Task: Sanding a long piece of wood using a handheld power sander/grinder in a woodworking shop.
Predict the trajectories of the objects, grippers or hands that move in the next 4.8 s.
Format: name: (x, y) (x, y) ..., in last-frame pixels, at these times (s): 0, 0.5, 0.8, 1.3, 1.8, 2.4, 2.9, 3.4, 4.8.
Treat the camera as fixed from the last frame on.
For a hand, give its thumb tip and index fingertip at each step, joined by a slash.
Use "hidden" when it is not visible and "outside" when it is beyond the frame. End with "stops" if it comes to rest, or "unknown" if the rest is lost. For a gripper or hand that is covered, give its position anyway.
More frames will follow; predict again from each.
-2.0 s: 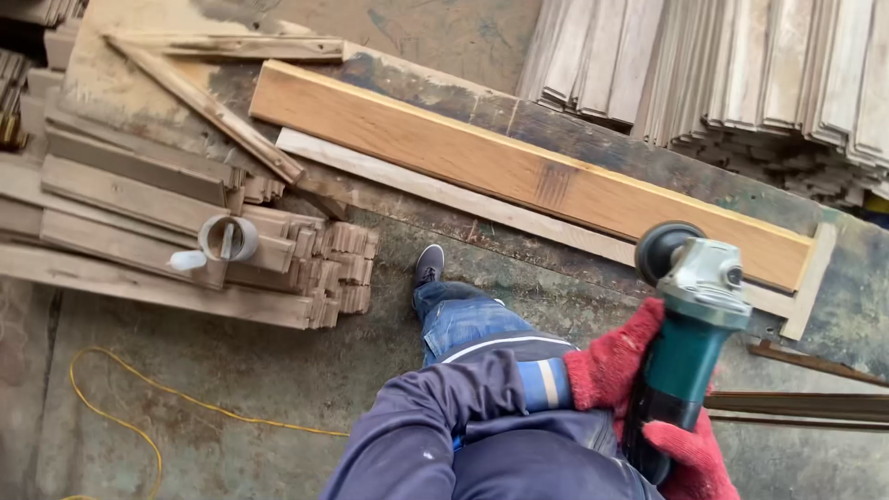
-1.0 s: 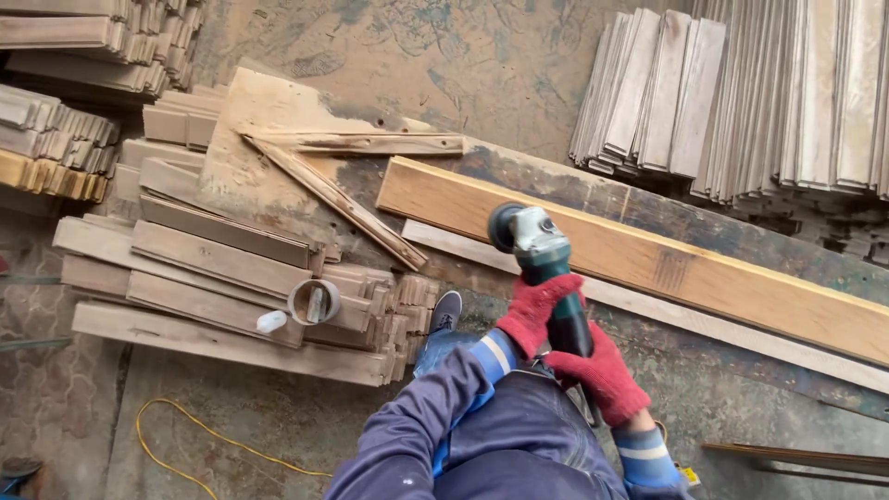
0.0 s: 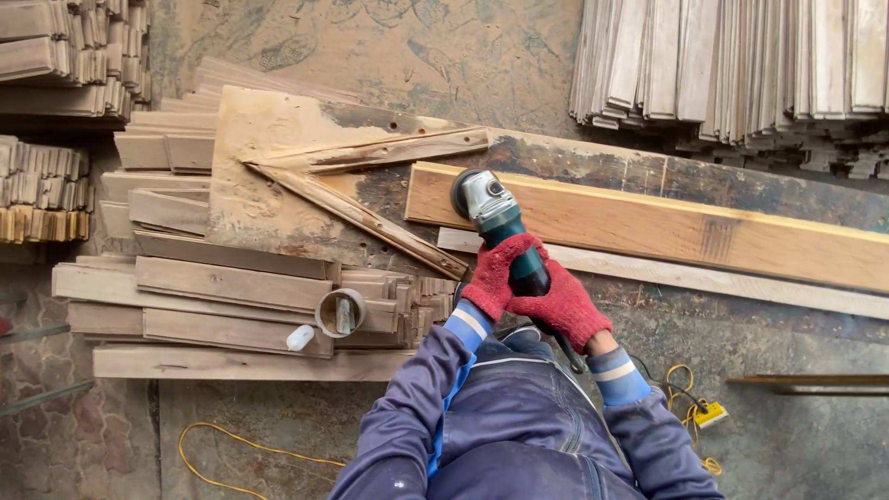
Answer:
teal angle grinder with sanding disc: (504, 233) (459, 223) (516, 228) (450, 221) (623, 255) (555, 233) (450, 218) (615, 260) (595, 262)
left hand: (535, 232)/(524, 228) (485, 221)/(483, 217) (550, 227)/(537, 227) (472, 216)/(475, 223) (654, 267)/(635, 256) (596, 235)/(574, 232) (473, 206)/(471, 212) (647, 277)/(629, 268) (627, 274)/(613, 265)
right hand: (494, 310)/(527, 283) (458, 299)/(492, 267) (501, 312)/(537, 289) (453, 296)/(486, 263) (593, 324)/(620, 322) (531, 313)/(564, 294) (442, 294)/(477, 262) (577, 334)/(609, 330) (559, 344)/(592, 328)

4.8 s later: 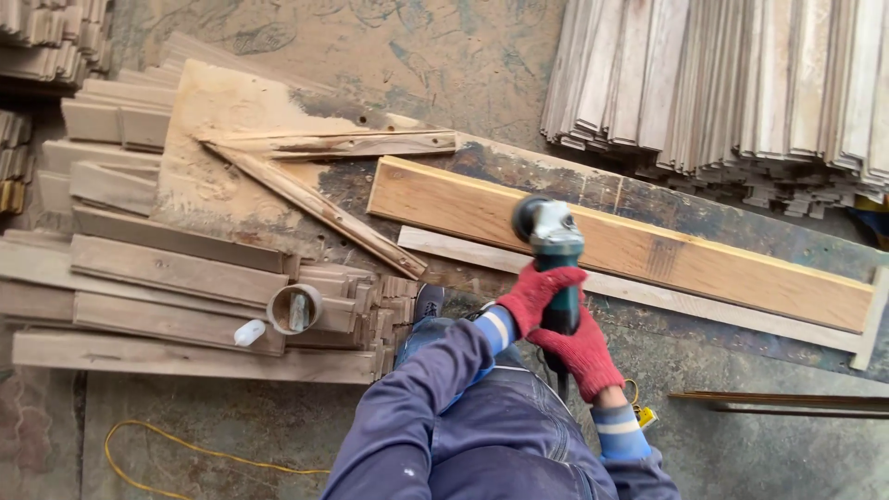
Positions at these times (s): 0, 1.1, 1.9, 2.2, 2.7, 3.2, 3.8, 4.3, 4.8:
teal angle grinder with sanding disc: (557, 261) (452, 218) (569, 250) (622, 265) (504, 232) (427, 214) (588, 269) (441, 230) (506, 240)
left hand: (586, 274)/(573, 265) (485, 216)/(477, 219) (598, 261)/(583, 255) (646, 283)/(627, 273) (534, 239)/(520, 236) (453, 213)/(450, 215) (615, 288)/(596, 277) (473, 233)/(463, 232) (534, 250)/(523, 244)
right hand: (519, 338)/(550, 324) (444, 303)/(477, 275) (532, 322)/(562, 314) (574, 320)/(597, 326) (479, 315)/(511, 293) (423, 297)/(453, 265) (548, 330)/(573, 327) (429, 320)/(459, 287) (477, 328)/(508, 306)

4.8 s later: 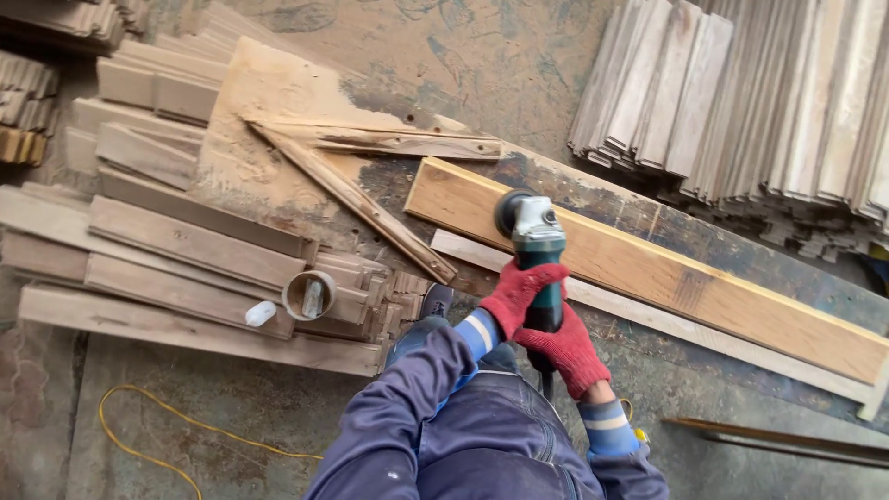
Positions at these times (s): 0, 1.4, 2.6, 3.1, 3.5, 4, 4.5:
teal angle grinder with sanding disc: (539, 257) (723, 332) (597, 280) (658, 299) (676, 308) (650, 301) (658, 321)
left hand: (567, 270)/(554, 263) (739, 364)/(712, 338) (617, 302)/(597, 284) (680, 333)/(654, 309) (700, 347)/(671, 324) (678, 336)/(652, 313) (677, 364)/(650, 335)
right hand: (501, 342)/(532, 323) (677, 377)/(686, 375) (561, 337)/(579, 312) (613, 349)/(624, 343) (627, 357)/(633, 353) (605, 355)/(617, 349) (595, 363)/(608, 363)

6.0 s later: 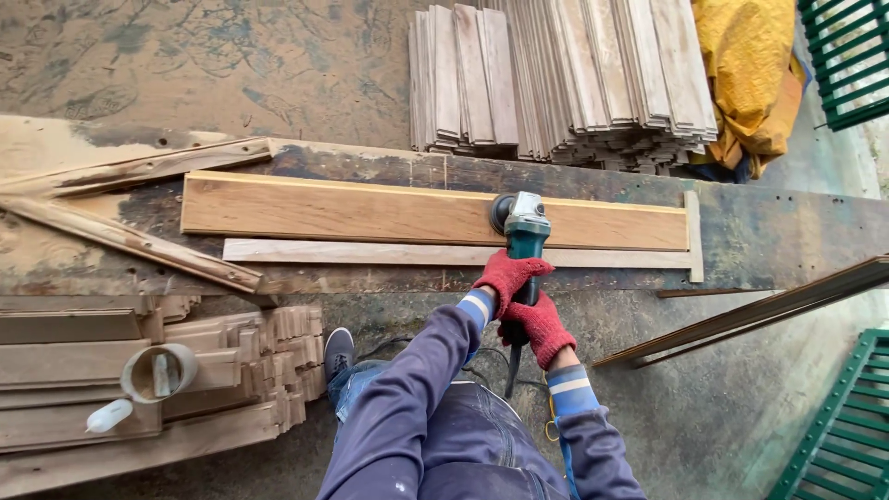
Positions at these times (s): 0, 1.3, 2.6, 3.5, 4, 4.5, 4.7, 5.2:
teal angle grinder with sanding disc: (525, 247) (460, 249) (339, 246) (528, 252) (377, 240) (260, 233) (293, 233) (265, 234)
left hand: (555, 270)/(526, 259) (494, 268)/(470, 258) (374, 252)/(362, 249) (560, 279)/(531, 267) (411, 251)/(397, 247) (297, 233)/(292, 239) (334, 236)/(325, 237) (300, 237)/(293, 239)
right hand: (491, 309)/(508, 301) (439, 326)/(458, 311) (331, 335)/(354, 307) (492, 323)/(511, 312) (375, 323)/(393, 303) (259, 322)/(286, 291) (287, 321)/(311, 296) (268, 321)/(290, 294)

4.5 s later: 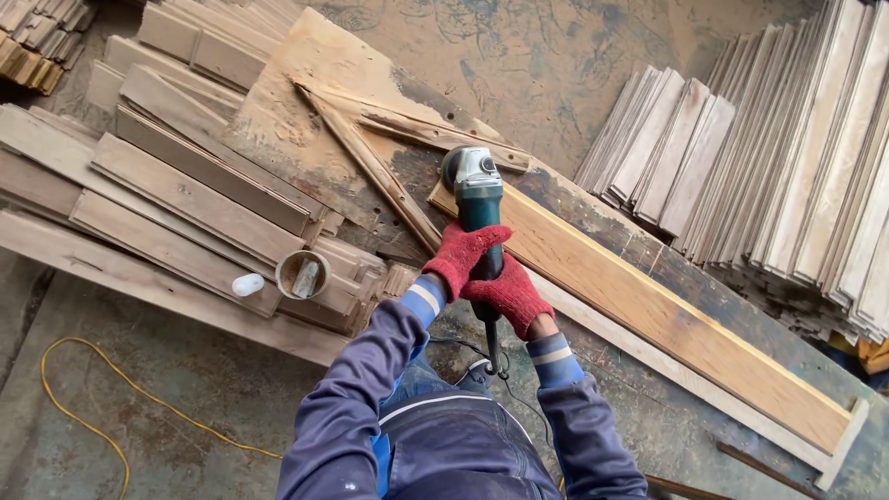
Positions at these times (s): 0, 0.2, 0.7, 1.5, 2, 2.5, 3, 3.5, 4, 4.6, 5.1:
teal angle grinder with sanding disc: (479, 214) (507, 230) (481, 217) (485, 223) (648, 343) (689, 369) (686, 368) (637, 332) (662, 358) (668, 349) (673, 362)
left hand: (508, 232)/(486, 227) (540, 254)/(516, 243) (506, 235)/(486, 227) (515, 240)/(493, 232) (681, 380)/(648, 350) (726, 413)/(686, 378) (711, 409)/(674, 373) (671, 367)/(632, 337) (692, 398)/(659, 363) (670, 338)/(669, 337) (703, 389)/(667, 357)
right hand: (452, 297)/(475, 278) (474, 310)/(493, 295) (458, 300)/(477, 282) (459, 305)/(481, 282) (595, 393)/(609, 389) (633, 412)/(641, 406) (624, 407)/(632, 405) (598, 394)/(610, 380) (613, 413)/(626, 402) (632, 398)/(642, 396) (622, 407)/(633, 408)

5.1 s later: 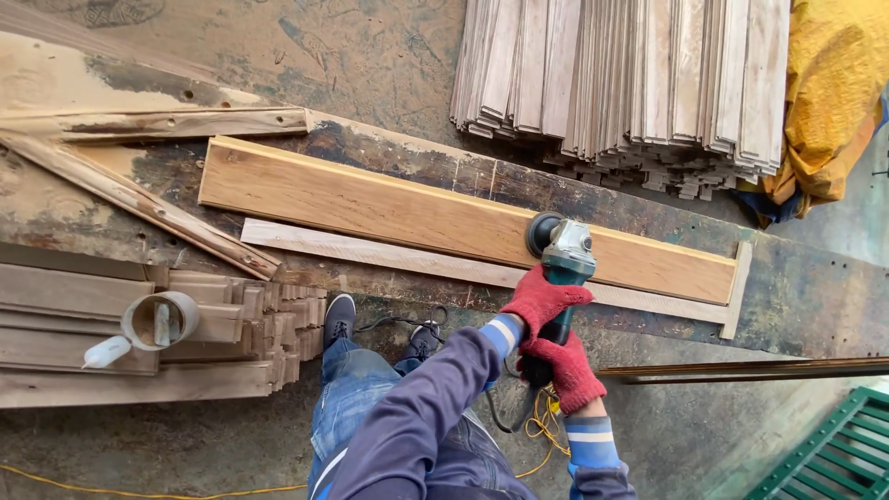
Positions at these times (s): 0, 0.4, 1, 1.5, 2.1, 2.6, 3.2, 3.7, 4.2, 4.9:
teal angle grinder with sanding disc: (563, 281) (505, 269) (501, 260) (526, 267) (623, 290) (558, 271) (365, 235) (305, 202) (289, 192) (326, 212)
left hand: (593, 298)/(565, 274) (541, 281)/(519, 265) (536, 270)/(515, 259) (525, 300)/(541, 259) (655, 309)/(626, 286) (592, 287)/(562, 266) (397, 240)/(382, 226) (340, 196)/(331, 188) (323, 184)/(319, 178) (361, 211)/(355, 201)
right hand: (518, 344)/(535, 339) (484, 345)/(503, 330) (473, 342)/(492, 318) (488, 342)/(504, 325) (574, 346)/(585, 339) (513, 339)/(528, 327) (339, 321)/(364, 301) (281, 291)/(307, 274) (277, 279)/(300, 264) (304, 298)/(330, 285)

